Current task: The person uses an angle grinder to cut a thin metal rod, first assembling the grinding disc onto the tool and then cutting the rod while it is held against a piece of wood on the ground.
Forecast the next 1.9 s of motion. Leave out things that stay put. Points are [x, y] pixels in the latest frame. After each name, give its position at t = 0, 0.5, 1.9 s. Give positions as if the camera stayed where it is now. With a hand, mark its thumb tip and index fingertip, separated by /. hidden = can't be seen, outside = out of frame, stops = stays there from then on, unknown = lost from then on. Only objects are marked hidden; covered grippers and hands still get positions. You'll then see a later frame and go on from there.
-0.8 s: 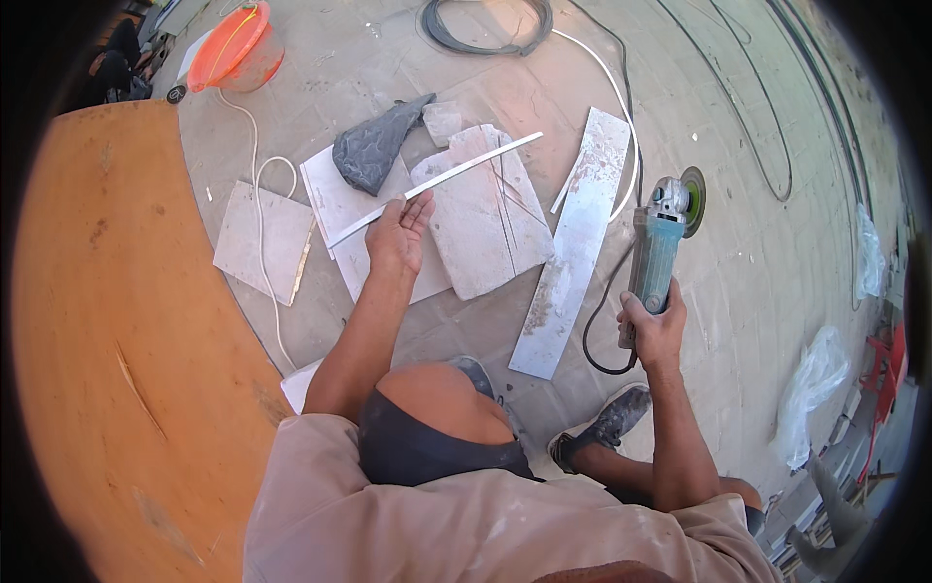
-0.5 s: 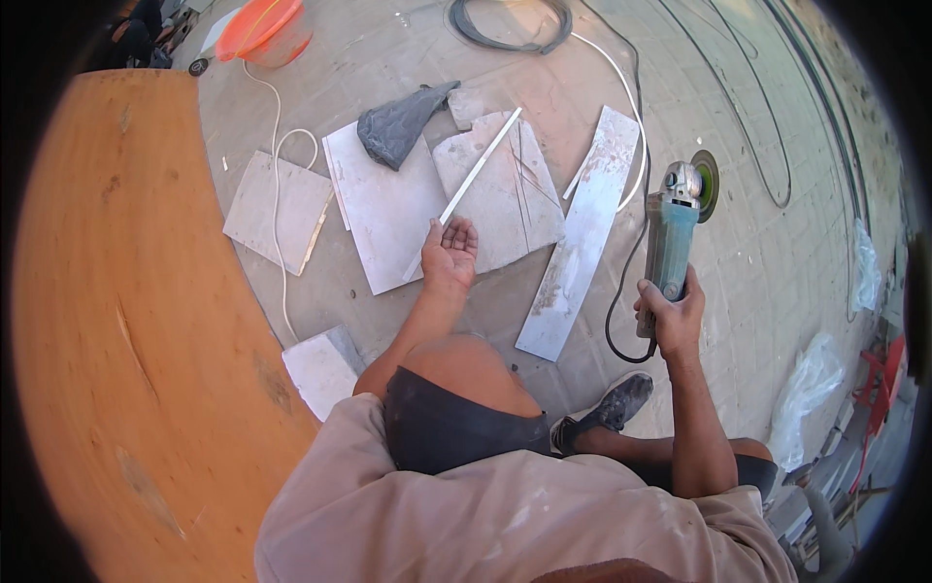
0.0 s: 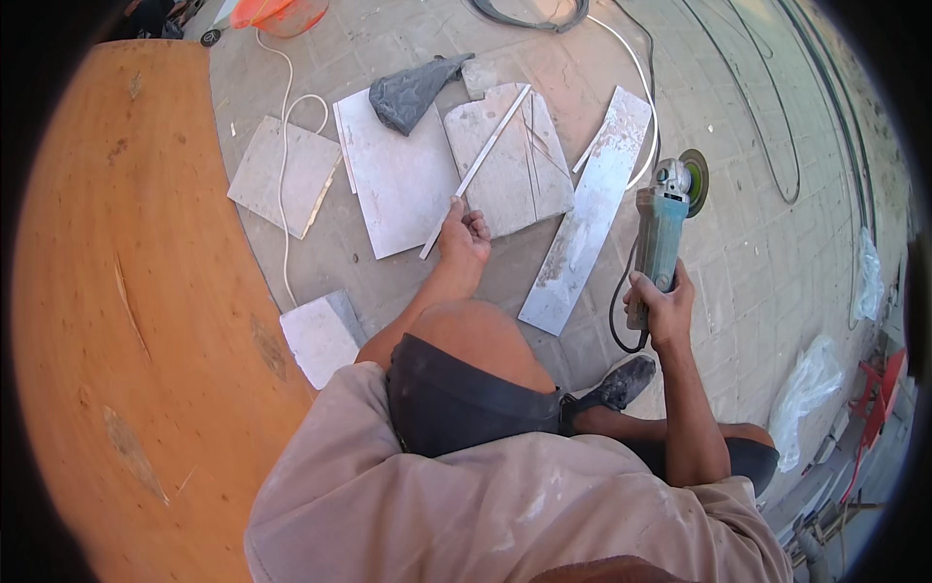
teal angle grinder: [663, 233] [656, 228] [606, 205]
long thin white strip: [473, 169] [481, 161] [524, 166]
left hand: [451, 196]/[462, 204] [448, 218]/[438, 205] [523, 226]/[506, 225]
right hand: [637, 274]/[647, 264] [630, 271]/[639, 260] [585, 250]/[603, 233]

